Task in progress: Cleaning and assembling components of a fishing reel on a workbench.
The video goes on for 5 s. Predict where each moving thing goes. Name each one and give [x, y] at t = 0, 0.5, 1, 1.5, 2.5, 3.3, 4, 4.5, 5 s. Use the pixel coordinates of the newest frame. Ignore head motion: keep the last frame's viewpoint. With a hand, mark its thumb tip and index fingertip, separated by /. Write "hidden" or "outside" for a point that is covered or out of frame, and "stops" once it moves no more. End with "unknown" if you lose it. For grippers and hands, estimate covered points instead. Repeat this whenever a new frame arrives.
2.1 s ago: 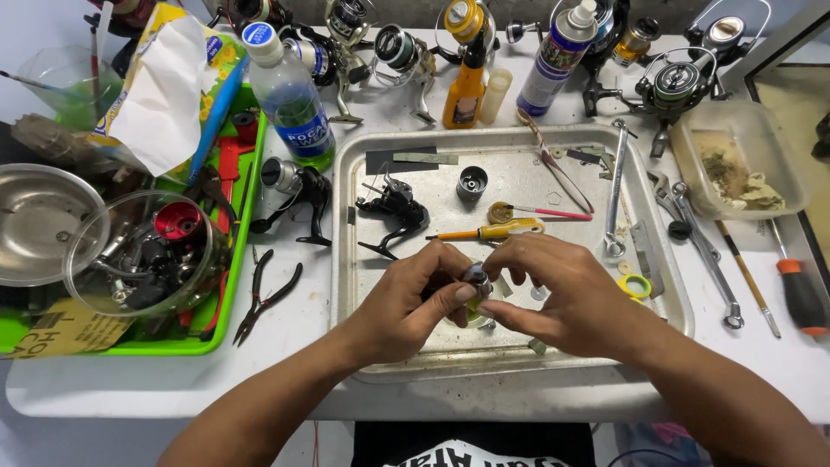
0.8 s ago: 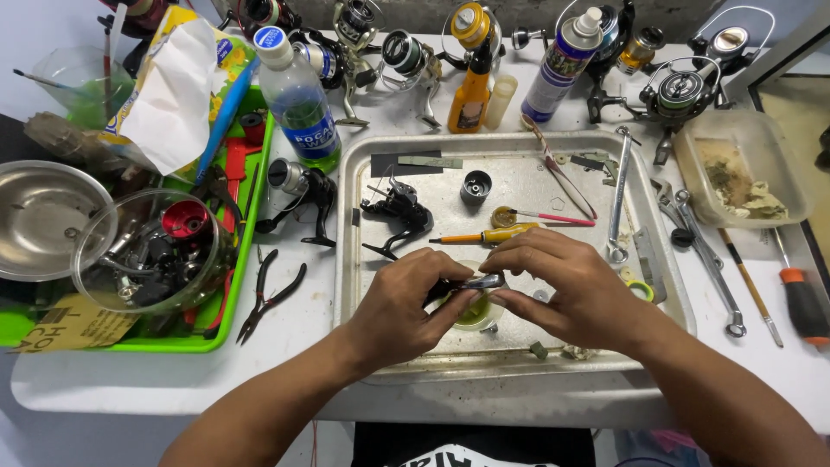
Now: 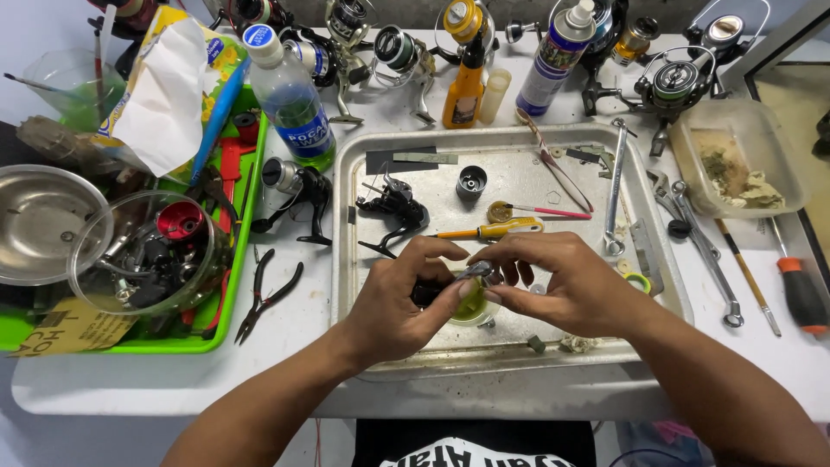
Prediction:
silver reel crank handle with black knob: [460, 275] [481, 259] [422, 231] [407, 234] [443, 292] [435, 320] [430, 304] [431, 283] [464, 302]
small black and orange screwdriver: hidden [543, 257] [533, 253] [571, 237] [530, 282] [500, 301] [516, 287] [566, 298] [506, 291]
crumpled stained tissue wad: [577, 344] [577, 344] [577, 344] [577, 344] [487, 280] [475, 294] [474, 280] [535, 309] hidden
left hand: [466, 286]/[466, 258] [467, 286]/[488, 251] [435, 241]/[434, 233] [427, 245]/[406, 242] [482, 302]/[473, 279] [481, 312]/[475, 296] [474, 296]/[473, 277] [482, 287]/[475, 287] [493, 340]/[490, 313]
right hand: [490, 294]/[477, 265] [499, 267]/[490, 231] [543, 256]/[550, 242] [565, 257]/[573, 242] [500, 308]/[497, 261] [489, 309]/[494, 291] [511, 292]/[509, 283] [551, 313]/[545, 297] [473, 319]/[480, 293]

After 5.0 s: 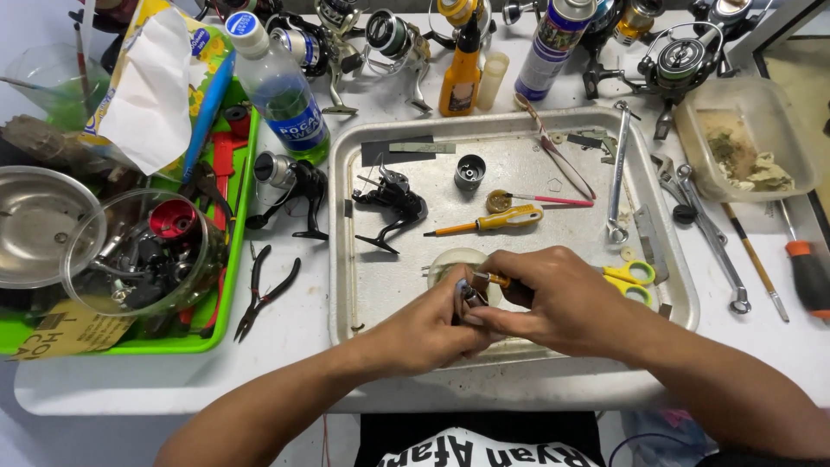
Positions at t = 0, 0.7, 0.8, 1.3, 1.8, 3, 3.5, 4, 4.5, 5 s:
silver reel crank handle with black knob: [464, 296] [468, 294] [466, 288] [462, 271] [461, 272] [457, 271] [455, 277] [459, 277] [467, 281] [467, 284]
small black and orange screwdriver: [507, 284] [539, 262] [540, 250] [513, 261] [533, 266] [531, 284] [525, 275] [544, 268] [525, 276] [506, 284]
left hand: [495, 334]/[491, 306] [467, 270]/[488, 295] [466, 266]/[484, 282] [460, 266]/[478, 265] [462, 268]/[480, 264] [454, 283]/[469, 277] [450, 273]/[463, 288] [458, 279]/[467, 287] [468, 287]/[468, 291] [464, 300]/[459, 300]
right hand: [474, 313]/[481, 286] [502, 274]/[492, 251] [504, 259]/[493, 226] [509, 263]/[493, 248] [526, 261]/[505, 261] [497, 284]/[498, 273] [503, 275]/[504, 258] [501, 268]/[499, 259] [511, 278]/[501, 271] [506, 291]/[500, 286]

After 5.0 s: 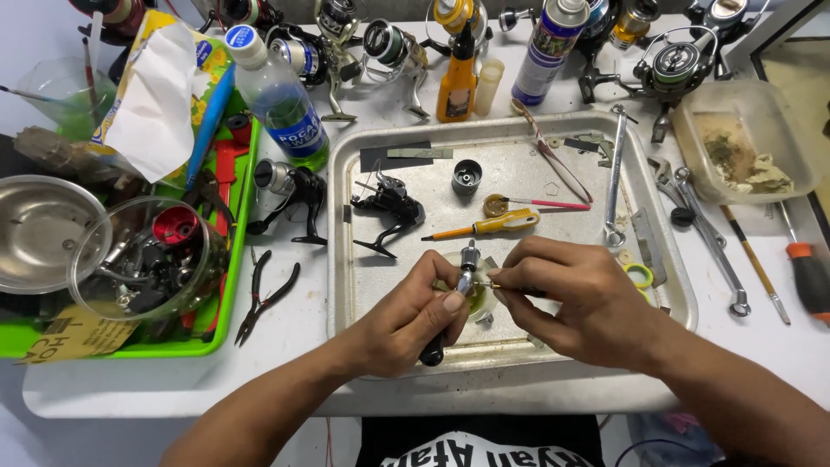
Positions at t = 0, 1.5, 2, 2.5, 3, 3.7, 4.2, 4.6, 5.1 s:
silver reel crank handle with black knob: [462, 285] [451, 278] [449, 277] [453, 278] [454, 294] [452, 293] [440, 267] [437, 258] [419, 254]
small black and orange screwdriver: [499, 285] [512, 297] [486, 275] [494, 283] hidden hidden [510, 283] [588, 232] [570, 264]
crumpled stained tissue wad: hidden hidden hidden hidden hidden hidden hidden [555, 284] [531, 271]
left hand: [458, 301]/[454, 301] [454, 303]/[452, 293] [454, 289]/[451, 293] [454, 297]/[460, 317] [449, 294]/[466, 311] [447, 286]/[472, 307] [432, 266]/[455, 270] [430, 264]/[451, 261] [439, 283]/[425, 267]
right hand: [499, 292]/[493, 287] [479, 298]/[477, 291] [479, 281]/[481, 266] [485, 289]/[488, 273] [495, 278]/[498, 288] [504, 270]/[499, 281] [506, 277]/[492, 274] [560, 253]/[566, 221] [540, 287]/[551, 277]

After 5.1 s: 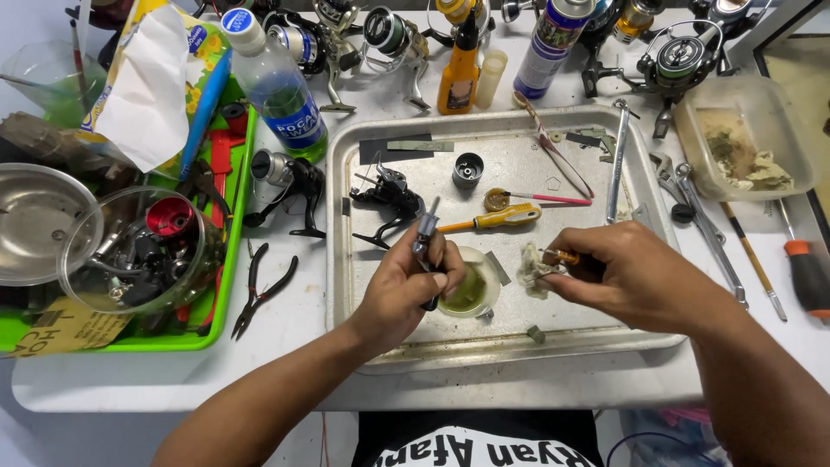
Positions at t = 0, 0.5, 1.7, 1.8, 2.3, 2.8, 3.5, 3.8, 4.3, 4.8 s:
silver reel crank handle with black knob: [423, 250] [422, 258] [442, 275] [441, 275] [436, 265] [472, 269] [481, 277] [458, 251] [438, 244] [494, 242]
small black and orange screwdriver: [575, 262] [517, 265] [503, 283] [502, 283] [517, 268] [586, 251] [529, 251] [535, 238] [494, 265] [574, 210]
crumpled stained tissue wad: [534, 269] [473, 265] [467, 277] [466, 276] [474, 269] [566, 301] stops
left hand: [443, 280]/[429, 264] [476, 290]/[462, 260] [473, 290]/[470, 271] [474, 287]/[469, 270] [473, 284]/[467, 265] [470, 293]/[492, 254] [483, 306]/[471, 263] [459, 275]/[452, 247] [457, 261]/[448, 219] [461, 270]/[469, 247]
right hand: [544, 285]/[554, 275] [510, 273]/[492, 255] [492, 285]/[490, 278] [492, 284]/[488, 275] [479, 301]/[488, 246] [555, 275]/[555, 238] [495, 271]/[478, 242] [497, 257]/[500, 252] [451, 280]/[459, 269] [531, 220]/[527, 220]

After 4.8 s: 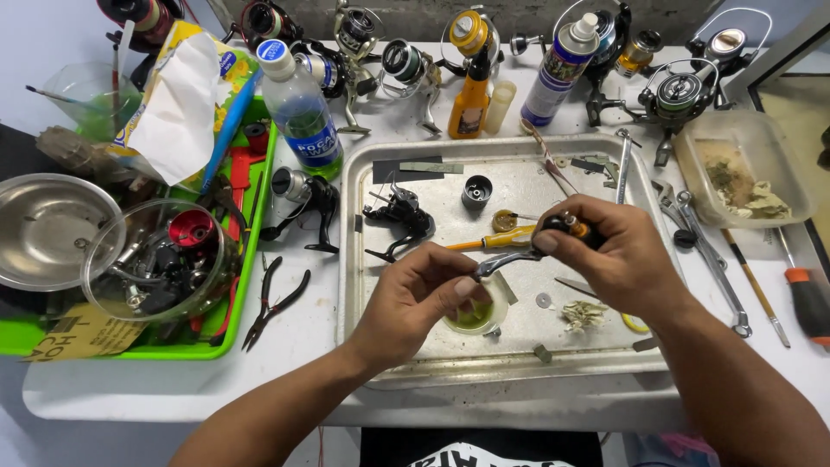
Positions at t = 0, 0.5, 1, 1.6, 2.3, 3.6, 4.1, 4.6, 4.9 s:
silver reel crank handle with black knob: [503, 259] [484, 287] [468, 267] [468, 264] [481, 259] [470, 249] stops
small black and orange screwdriver: [580, 231] [546, 235] [546, 289] [531, 292] [526, 305] [507, 298] [506, 298] [506, 298] hidden
left hand: [471, 285]/[479, 264] [467, 280]/[497, 320] [453, 264]/[482, 301] [461, 272]/[475, 301] [471, 284]/[471, 311] [462, 281]/[473, 296] [456, 279]/[468, 295] [457, 285]/[463, 293] [460, 273]/[468, 301]
right hand: [539, 240]/[534, 240] [510, 236]/[502, 218] [505, 289]/[489, 282] [499, 291]/[488, 273] [493, 307]/[487, 298] [487, 300]/[493, 294] [480, 290]/[487, 279] [483, 300]/[485, 289] [482, 287]/[489, 273]

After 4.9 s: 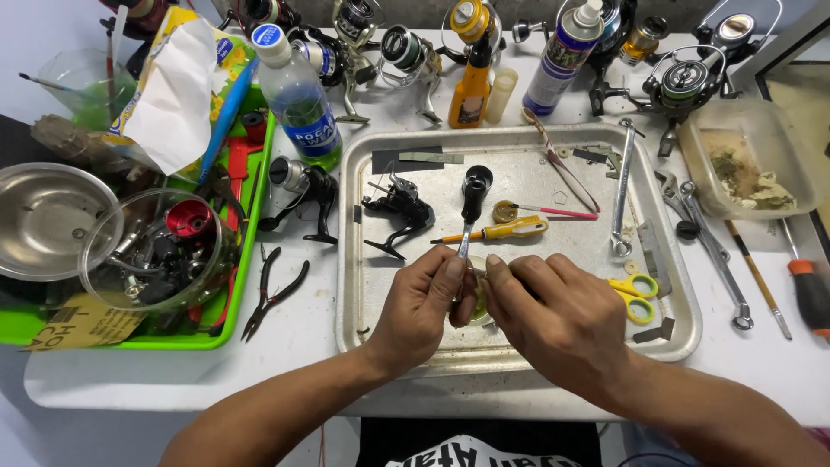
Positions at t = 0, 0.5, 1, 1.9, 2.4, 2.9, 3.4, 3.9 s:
silver reel crank handle with black knob: [466, 237] [467, 245] [451, 235] [468, 260] [478, 279] [453, 260] [431, 252] [444, 256]
small black and orange screwdriver: hidden hidden hidden [601, 300] [556, 291] [549, 290] [541, 289] [533, 288]
crumpled stained tissue wad: hidden hidden hidden [580, 309] [504, 308] [482, 276] [470, 270] [483, 278]
left hand: [462, 264]/[469, 293] [463, 284]/[473, 284] [445, 262]/[472, 279] [457, 289]/[474, 295] [522, 335]/[493, 306] [489, 295]/[482, 273] [462, 272]/[451, 275] [477, 283]/[476, 271]
right hand: [484, 278]/[491, 263] [486, 293]/[497, 308] [498, 284]/[492, 293] [586, 317]/[595, 302] [518, 316]/[516, 304] [506, 281]/[501, 268] [503, 288]/[501, 272] [487, 318]/[501, 262]

